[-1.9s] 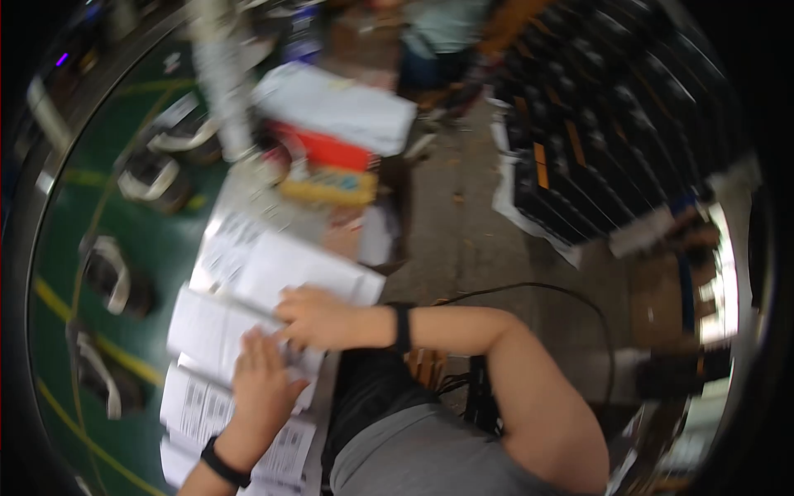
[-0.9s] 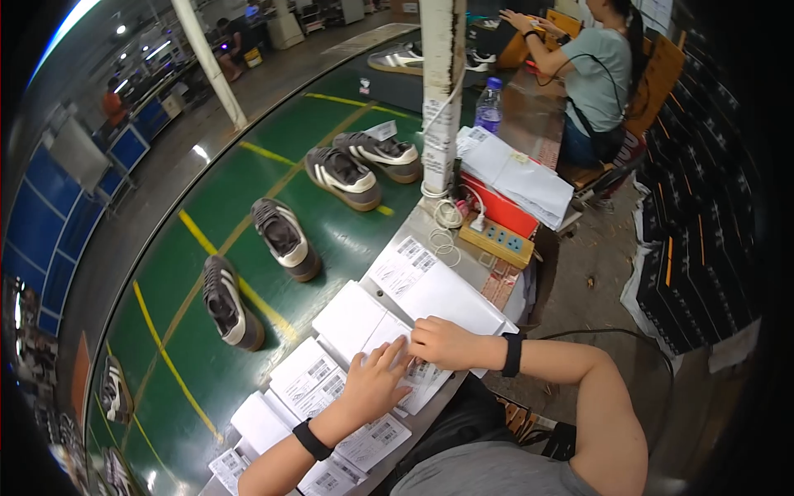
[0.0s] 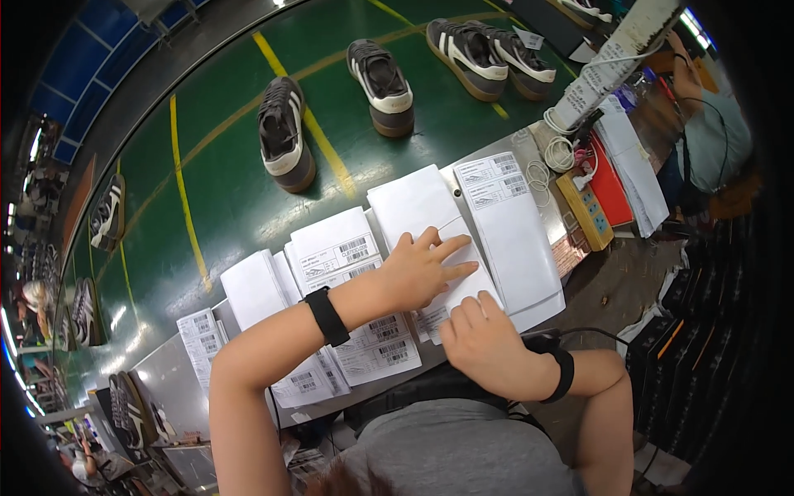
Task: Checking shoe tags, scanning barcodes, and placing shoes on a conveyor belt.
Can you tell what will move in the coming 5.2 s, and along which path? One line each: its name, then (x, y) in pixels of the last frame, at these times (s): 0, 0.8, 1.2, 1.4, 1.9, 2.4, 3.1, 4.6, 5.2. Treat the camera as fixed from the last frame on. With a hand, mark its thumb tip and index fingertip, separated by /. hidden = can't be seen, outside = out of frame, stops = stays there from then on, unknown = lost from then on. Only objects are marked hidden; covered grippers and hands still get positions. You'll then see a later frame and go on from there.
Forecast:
gray sneaker with white stripes: (381, 87) (394, 82) (379, 107) (345, 197) (381, 215) (371, 91) (397, 71) stops
gray sneaker with white stripes: (284, 133) (284, 133) (284, 133) (284, 133) (284, 133) (275, 128) (309, 182) (325, 106) (325, 106)
white barcode label: (437, 317) (358, 24) (329, 50) (270, 102) (294, 103) (338, 5) (262, 116) (391, 41) (391, 41)
rubber-banded bundle of white sheets: (426, 233) (426, 233) (426, 233) (426, 233) (426, 233) (426, 233) (426, 233) (410, 275) (364, 312)
left hand: (440, 290)/(471, 266) (302, 176)/(293, 157) (288, 204)/(277, 150) (375, 233)/(337, 184) (409, 267)/(328, 246) (286, 189)/(272, 175) (357, 293)/(316, 271) (400, 354)/(381, 313) (387, 440)/(389, 355)
right hand: (462, 339)/(464, 328) (395, 71)/(382, 27) (367, 74)/(343, 41) (348, 140)/(314, 84) (369, 147)/(335, 105) (355, 71)/(340, 16) (310, 153)/(299, 120) (431, 334)/(437, 275) (392, 365)/(383, 358)

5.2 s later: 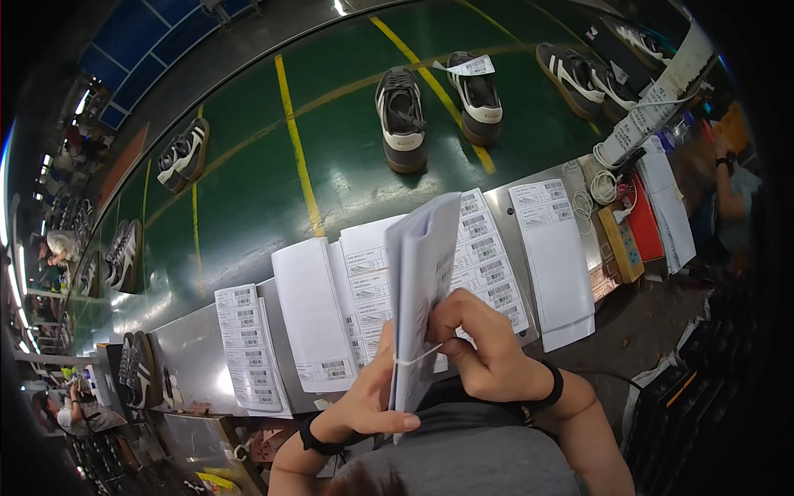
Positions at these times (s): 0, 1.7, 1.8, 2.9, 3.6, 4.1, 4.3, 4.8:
gray sneaker with white stripes: (189, 155) (201, 139) (199, 142) (298, 166) (310, 161) (315, 158) stops
gray sneaker with white stripes: (171, 157) (170, 144) (169, 146) (248, 166) (263, 163) (263, 154) (288, 110) (288, 110)
left hand: (419, 422)/(431, 345) (207, 172)/(190, 165) (208, 169)/(192, 168) (280, 224)/(270, 198) (275, 223)/(273, 194) (253, 209)/(249, 186) (291, 206)/(285, 172) (314, 211)/(306, 178)
right hand: (439, 349)/(435, 339) (493, 246)/(494, 216) (486, 241)/(485, 212) (455, 294)/(458, 258) (452, 295)/(455, 258) (451, 295)/(454, 259) (455, 298)/(459, 262) (456, 302)/(459, 265)

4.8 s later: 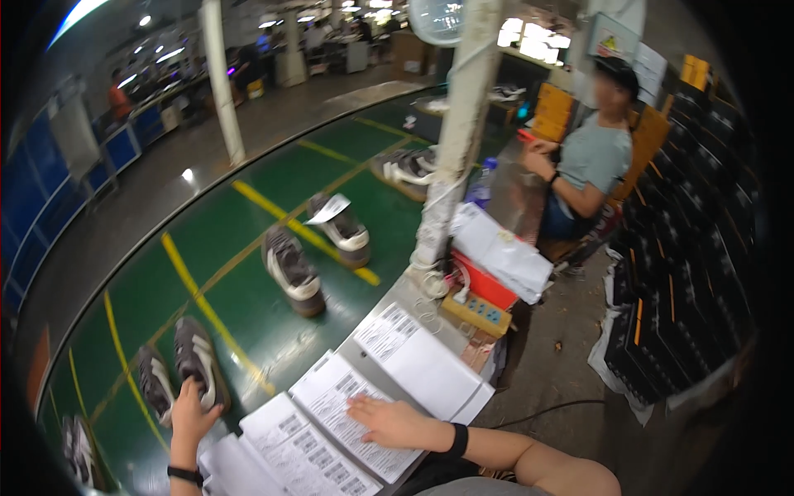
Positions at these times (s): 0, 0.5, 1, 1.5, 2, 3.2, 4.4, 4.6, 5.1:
gray sneaker with white stripes: (200, 363) (209, 353) (214, 345) (218, 345) (222, 342) (235, 332) (280, 380) (272, 375) (257, 328)
left hand: (218, 410)/(199, 384) (235, 397)/(214, 378) (235, 391)/(218, 377) (238, 390)/(222, 373) (239, 386)/(220, 353) (248, 383)/(226, 341) (309, 416)/(278, 392) (302, 409)/(274, 388) (270, 368)/(246, 336)
right hand: (366, 440)/(351, 412) (375, 433)/(361, 407) (365, 430)/(350, 403) (366, 432)/(352, 408) (365, 433)/(352, 407) (362, 418)/(350, 396) (266, 365)/(270, 353) (278, 368)/(267, 331) (481, 256)/(496, 230)

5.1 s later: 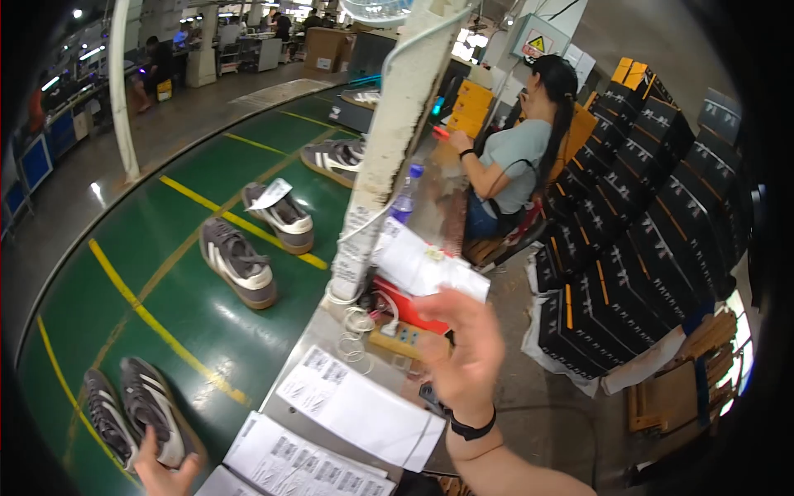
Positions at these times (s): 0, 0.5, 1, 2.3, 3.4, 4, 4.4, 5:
gray sneaker with white stripes: (158, 412) (150, 403) (154, 397) (156, 401) outside (192, 460) (186, 418) (141, 393)
gray sneaker with white stripes: (109, 418) (109, 418) (109, 418) (109, 418) (109, 418) (109, 418) (109, 418) (197, 495)
left hand: (188, 464)/(149, 430) (149, 484)/(125, 448) (178, 464)/(148, 417) (186, 456)/(151, 414) outside outside/(216, 491) (176, 475)/(136, 454) outside
right hand: (410, 334)/(430, 293) (392, 403)/(393, 350) (350, 421)/(347, 391) (191, 454)/(186, 435) outside/(185, 484) (183, 430)/(183, 430) (174, 369)/(164, 370) outside/(169, 480)

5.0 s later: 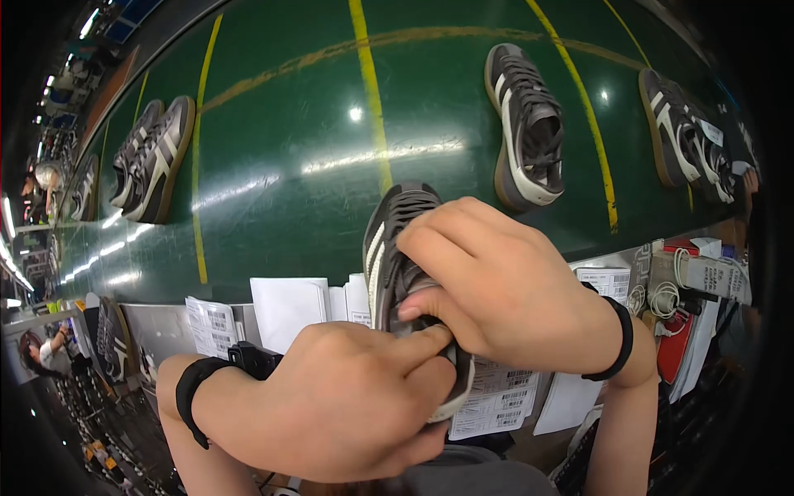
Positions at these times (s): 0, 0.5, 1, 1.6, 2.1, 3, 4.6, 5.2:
gray sneaker with white stripes: (525, 124) (525, 124) (564, 123) (531, 128) (531, 128) (531, 128) (521, 312) (578, 109)
gray sneaker with white stripes: (407, 285) (430, 289) (426, 120) (426, 120) (426, 120) (426, 120) (426, 120) (450, 135)
white barcode label: hidden hidden hidden hidden (213, 342) (245, 454) (519, 146) (518, 19)
sheet of barcode labels: (212, 329) (212, 329) (212, 329) (236, 364) (218, 404) (243, 403) (214, 393) (214, 393)
left hand: (429, 427)/(404, 396) (423, 430)/(399, 413) (206, 305)/(214, 281) (229, 362)/(202, 352) (200, 410)/(197, 407) (222, 412)/(213, 397) (557, 411)/(559, 370) (443, 249)/(444, 215)
right hand: (415, 303)/(413, 249) (410, 211)/(423, 222) (570, 179)/(582, 152) (340, 380)/(331, 352) (231, 349)/(232, 304) (290, 463)/(293, 458) (573, 236)/(554, 168) (507, 149)/(562, 36)

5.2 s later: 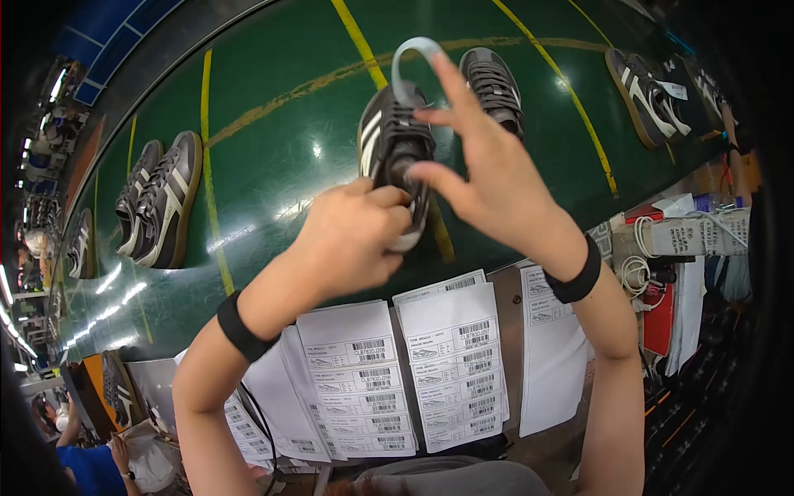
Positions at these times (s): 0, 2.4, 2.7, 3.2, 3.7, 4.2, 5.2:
gray sneaker with white stripes: (395, 161) (447, 146) stops
gray sneaker with white stripes: (169, 200) (169, 200) (194, 179) (257, 186) (283, 260) (293, 357) (302, 158)
gray sneaker with white stripes: (139, 195) (139, 195) (150, 184) (198, 207) (223, 221) (223, 221) (271, 274)
white barcode label: (407, 52) (646, 73) (533, 95) (569, 104) stops
left hand: (395, 265)/(388, 235) (188, 234)/(162, 193) (190, 250)/(171, 231) (287, 284)/(258, 239) (354, 348)/(323, 330) (375, 467)/(340, 448) (321, 378)/(282, 360)
right hand: (427, 169)/(447, 55) (630, 79)/(640, 77) (527, 99)/(543, 91) (493, 189)/(502, 112) (313, 256)/(297, 203) (305, 279)/(316, 278) (253, 288)/(245, 251)

